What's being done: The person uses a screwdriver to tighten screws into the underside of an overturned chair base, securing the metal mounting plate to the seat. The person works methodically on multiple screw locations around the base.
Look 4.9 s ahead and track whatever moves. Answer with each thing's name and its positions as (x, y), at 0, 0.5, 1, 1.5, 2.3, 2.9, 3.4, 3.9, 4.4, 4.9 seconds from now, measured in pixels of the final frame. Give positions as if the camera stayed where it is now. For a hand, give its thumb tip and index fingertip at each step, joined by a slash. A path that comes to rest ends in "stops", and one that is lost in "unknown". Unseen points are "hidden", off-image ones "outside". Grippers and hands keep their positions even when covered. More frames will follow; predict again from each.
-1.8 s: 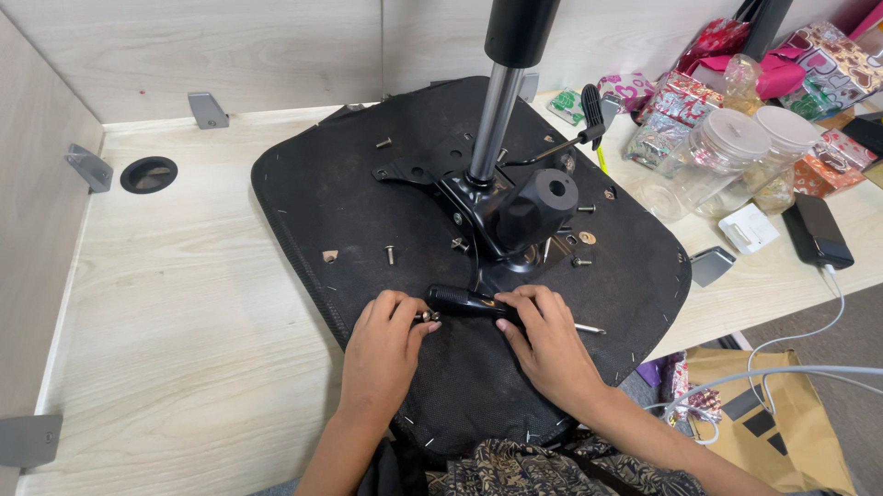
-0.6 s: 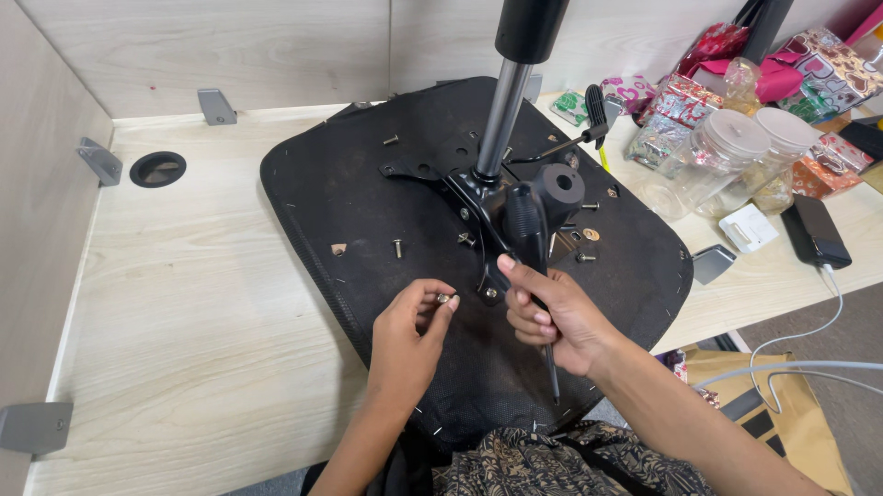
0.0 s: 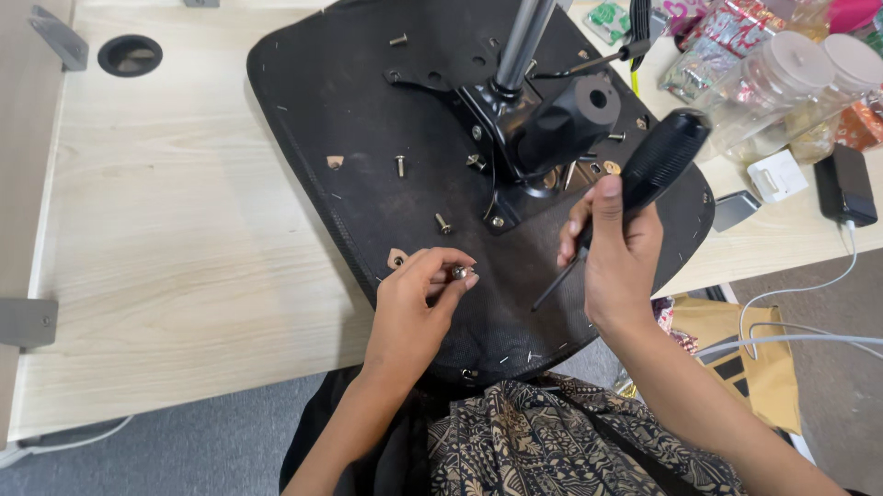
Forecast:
black-handled screwdriver: (628, 197) (626, 227) (609, 221) (593, 251) (600, 286) (593, 257) (600, 245) (589, 245) (557, 263) (549, 269)
silver screw: (461, 273) (472, 307) (472, 344) (471, 373) (463, 374) (473, 374) stops
left hand: (473, 277)/(469, 261) (481, 315)/(485, 295) (467, 356)/(486, 340) (470, 385)/(480, 368) (457, 379)/(466, 370) (478, 388)/(480, 322) (484, 397)/(486, 321) (479, 395)/(482, 320) stops
right hand: (612, 180)/(596, 197) (596, 221)/(587, 234) (584, 218)/(571, 232) (567, 246)/(554, 263) (567, 277)/(554, 294) (574, 254)/(548, 255) (597, 241)/(560, 244) (589, 243)/(551, 244) (542, 273)/(515, 272) (533, 283)/(507, 278)

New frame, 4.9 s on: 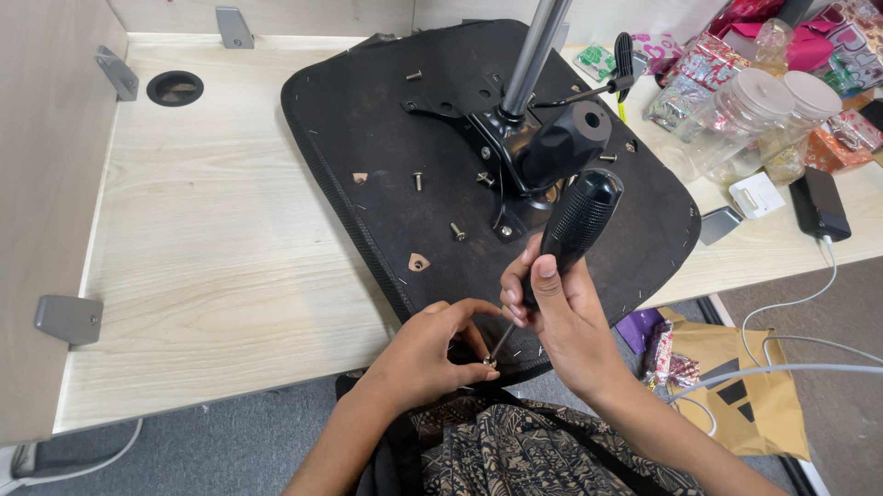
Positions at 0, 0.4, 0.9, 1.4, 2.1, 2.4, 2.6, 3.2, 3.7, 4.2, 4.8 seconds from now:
black-handled screwdriver: (563, 248) (555, 268) (557, 291) (545, 292) (547, 283) (551, 286) (558, 282) (539, 283) (550, 304) (553, 315) (544, 314)
left hand: (497, 379)/(502, 316) (493, 384)/(489, 350) (538, 381)/(540, 280) (554, 336)/(542, 272) (583, 334)/(547, 272) (572, 331)/(545, 271) (572, 324)/(560, 262) (588, 319)/(544, 264) (572, 336)/(570, 280) (578, 344)/(560, 272) (576, 362)/(561, 302)
right hand: (550, 257)/(525, 259) (520, 310)/(503, 293) (517, 338)/(511, 317) (522, 357)/(501, 317) (520, 345)/(517, 321) (534, 340)/(522, 327) (537, 337)/(516, 315) (531, 343)/(513, 306) (532, 354)/(511, 319) (534, 374)/(509, 336) (543, 375)/(520, 316)

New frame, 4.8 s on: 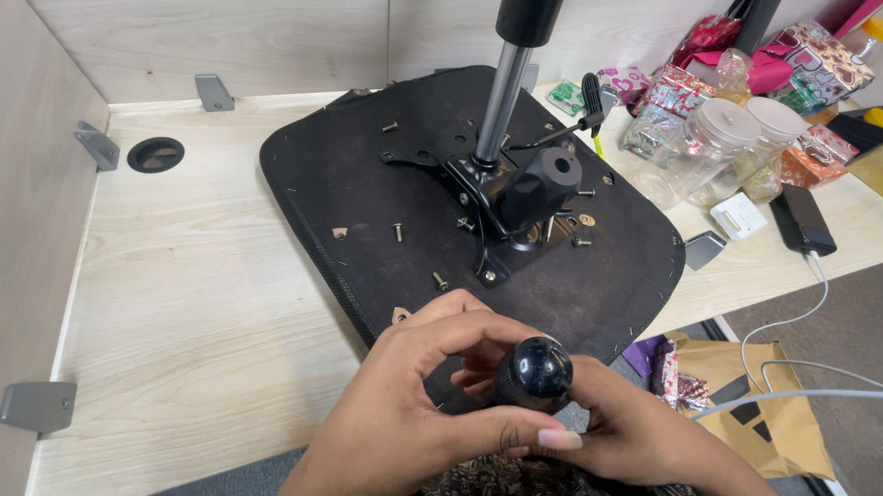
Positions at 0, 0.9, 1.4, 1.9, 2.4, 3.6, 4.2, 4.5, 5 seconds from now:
black-handled screwdriver: (527, 379) (540, 395) (537, 401) (537, 403) (525, 391) (534, 387) (536, 391) (527, 384) (523, 384)
left hand: (556, 441)/(540, 370) (560, 439)/(548, 369) (550, 441)/(556, 349) (555, 456)/(568, 362) (561, 461)/(562, 349) (558, 441)/(546, 360) (569, 444)/(563, 365) (536, 409)/(546, 351) (542, 413)/(545, 345)
right hand: (534, 439)/(506, 376) (532, 443)/(502, 397) (527, 436)/(496, 396) (532, 441)/(514, 382) (515, 434)/(499, 381) (528, 444)/(499, 392) (524, 442)/(504, 394) (524, 439)/(497, 395) (524, 449)/(497, 396)

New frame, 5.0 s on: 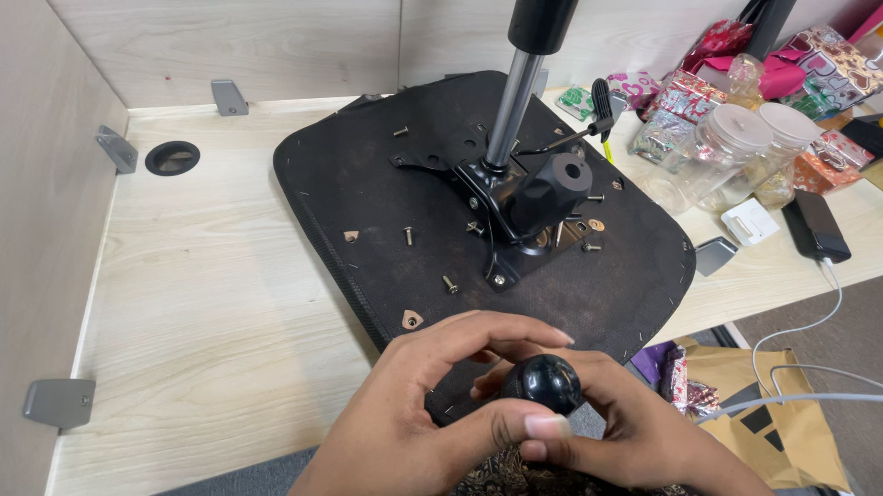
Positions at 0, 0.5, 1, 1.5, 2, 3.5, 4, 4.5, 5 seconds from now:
black-handled screwdriver: (535, 389) (525, 380) (537, 383) (543, 389) (544, 386) (545, 380) (533, 381) (532, 381) (544, 370)
left hand: (556, 418)/(558, 350) (553, 427)/(542, 356) (552, 416)/(546, 363) (562, 441)/(558, 358) (578, 450)/(574, 357) (554, 411)/(557, 335) (559, 429)/(556, 345) (569, 432)/(563, 356) (562, 414)/(550, 313)
right hand: (536, 453)/(508, 399) (521, 430)/(500, 361) (520, 432)/(508, 386) (534, 438)/(510, 404) (538, 431)/(515, 385) (532, 427)/(515, 396) (524, 422)/(518, 390) (536, 431)/(521, 377) (549, 424)/(530, 368)

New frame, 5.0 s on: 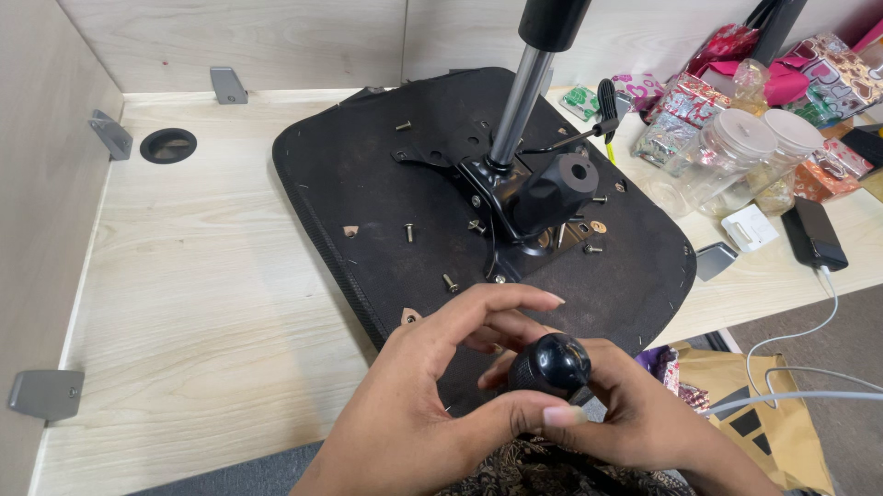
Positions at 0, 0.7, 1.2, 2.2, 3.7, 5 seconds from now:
black-handled screwdriver: (544, 369) (550, 373) (558, 377) (542, 375) (556, 374) (531, 387)
left hand: (565, 414)/(554, 312) (577, 419)/(562, 343) (572, 431)/(574, 344) (585, 432)/(553, 347) (572, 412)/(572, 349) (602, 442)/(582, 314)
right hand: (546, 422)/(528, 366) (552, 425)/(531, 364) (555, 428)/(544, 353) (529, 426)/(520, 387) (532, 427)/(528, 377) (534, 429)/(529, 354)

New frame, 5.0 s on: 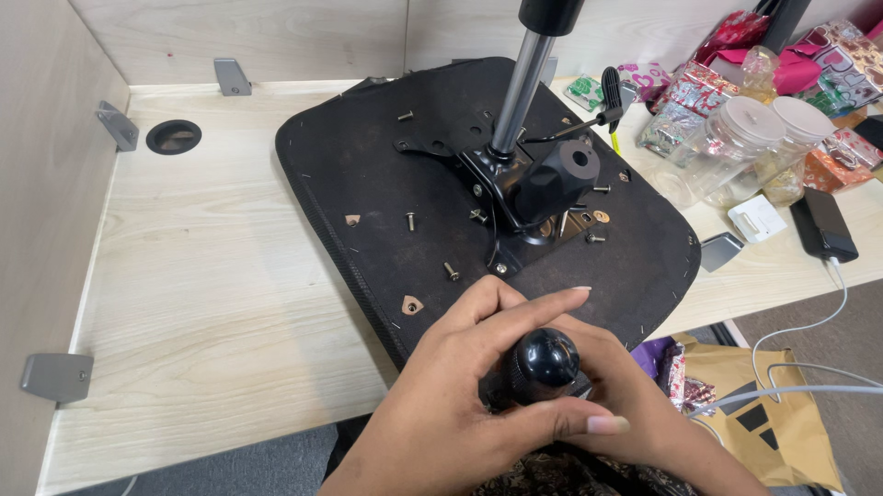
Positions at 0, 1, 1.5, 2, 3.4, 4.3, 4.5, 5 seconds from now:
black-handled screwdriver: (531, 369) (554, 370) (560, 373) (554, 369) (548, 375) (545, 368) (550, 365) (544, 359)
left hand: (599, 418)/(582, 295) (600, 427)/(579, 347) (608, 441)/(598, 349) (580, 411)/(575, 333) (586, 431)/(582, 346) (591, 426)/(581, 340) (582, 408)/(576, 306) (568, 393)/(564, 330)
right hand: (534, 413)/(531, 339) (545, 407)/(529, 361) (528, 407)/(523, 360) (546, 431)/(529, 359) (550, 421)/(531, 373) (546, 416)/(526, 372) (531, 415)/(525, 352) (539, 415)/(526, 370)

